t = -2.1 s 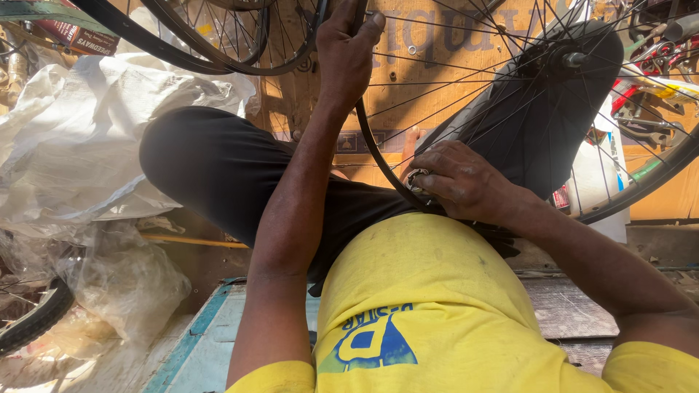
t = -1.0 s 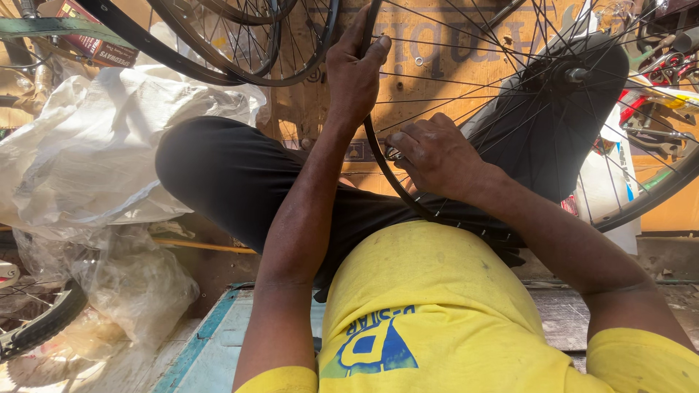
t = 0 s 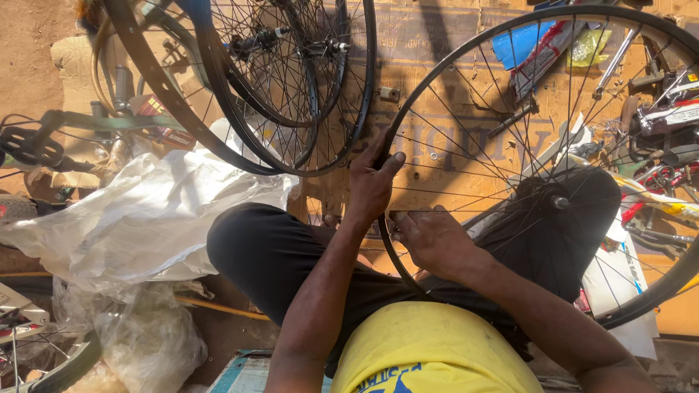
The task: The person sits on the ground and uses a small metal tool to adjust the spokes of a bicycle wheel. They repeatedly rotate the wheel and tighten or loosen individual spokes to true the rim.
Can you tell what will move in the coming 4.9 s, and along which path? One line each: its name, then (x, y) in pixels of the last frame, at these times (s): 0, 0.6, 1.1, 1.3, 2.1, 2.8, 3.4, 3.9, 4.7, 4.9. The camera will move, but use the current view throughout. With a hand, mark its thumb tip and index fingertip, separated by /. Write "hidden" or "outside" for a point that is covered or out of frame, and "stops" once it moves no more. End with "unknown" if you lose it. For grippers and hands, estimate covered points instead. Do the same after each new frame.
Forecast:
black spoked bicycle wheel: (546, 191) (556, 233) (561, 229) (559, 228) (535, 225) (520, 184) (517, 197) (518, 197) (523, 201) (527, 199)
small metal spoke wrench: (393, 226) (408, 237) (407, 230) (403, 238) (414, 241) (388, 234) (396, 238) (391, 234) (393, 224) (394, 222)
left hand: (402, 156)/(392, 126) (428, 169)/(424, 149) (426, 167)/(421, 138) (427, 167)/(421, 138) (449, 164)/(445, 133) (393, 156)/(382, 130) (410, 155)/(403, 121) (404, 153)/(395, 123) (411, 153)/(402, 124) (412, 152)/(403, 123)
right hand: (398, 237)/(399, 223) (413, 259)/(410, 234) (403, 243)/(405, 234) (404, 253)/(404, 242) (419, 252)/(415, 238) (393, 252)/(390, 237) (395, 250)/(385, 225) (392, 243)/(396, 233) (397, 241)/(394, 221) (401, 244)/(398, 221)

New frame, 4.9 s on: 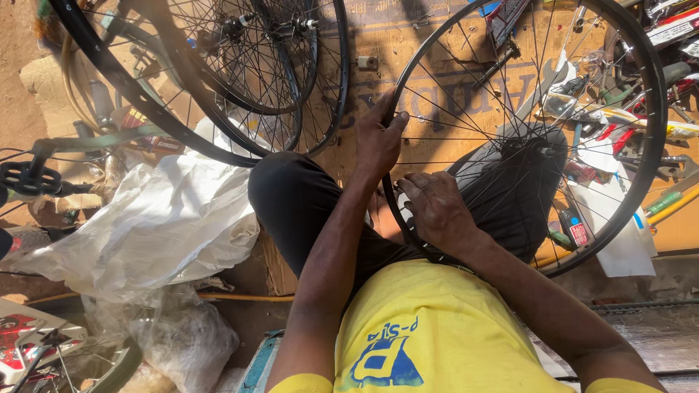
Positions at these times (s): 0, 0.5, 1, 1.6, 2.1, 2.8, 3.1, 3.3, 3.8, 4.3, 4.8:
black spoked bicycle wheel: (526, 140) (527, 150) (530, 139) (532, 146) (529, 154) (537, 152) (533, 155) (532, 156) (532, 156) (536, 156) (535, 161)
small metal spoke wrench: (401, 186) (407, 185) (407, 180) (407, 178) (402, 182) (402, 189) (399, 193) (398, 193) (393, 189) (417, 188) (398, 192)
left hand: (406, 114)/(393, 87) (409, 105)/(404, 84) (419, 99)/(409, 76) (414, 108)/(405, 81) (413, 109)/(404, 83) (414, 110)/(402, 80) (414, 110)/(404, 81) (415, 112)/(403, 80) (415, 113)/(401, 81) (410, 110)/(400, 83) (411, 108)/(402, 80)
right hand: (411, 205)/(405, 183) (407, 189)/(415, 183) (413, 188)/(410, 174) (405, 169)/(411, 172) (407, 188)/(406, 175) (400, 183)/(407, 182) (409, 202)/(405, 189) (402, 201)/(402, 186) (394, 181)/(401, 184) (418, 196)/(420, 185) (403, 192)/(399, 178)

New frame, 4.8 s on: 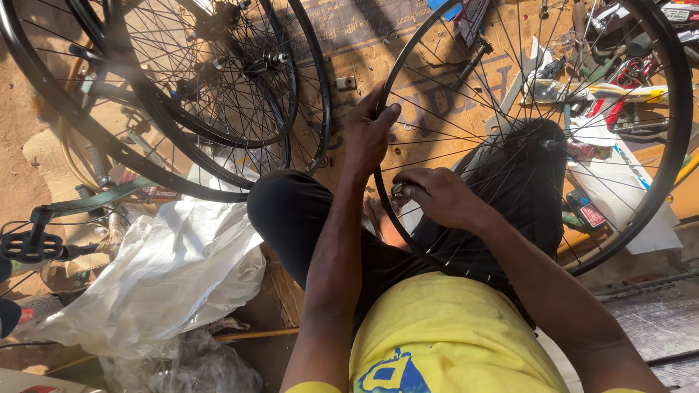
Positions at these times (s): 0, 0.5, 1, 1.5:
small metal spoke wrench: (399, 192) (398, 186) (403, 192) (409, 173)
right hand: (403, 191)/(397, 178) (401, 206)/(395, 191) (401, 197)/(398, 185) (414, 184)/(410, 173)

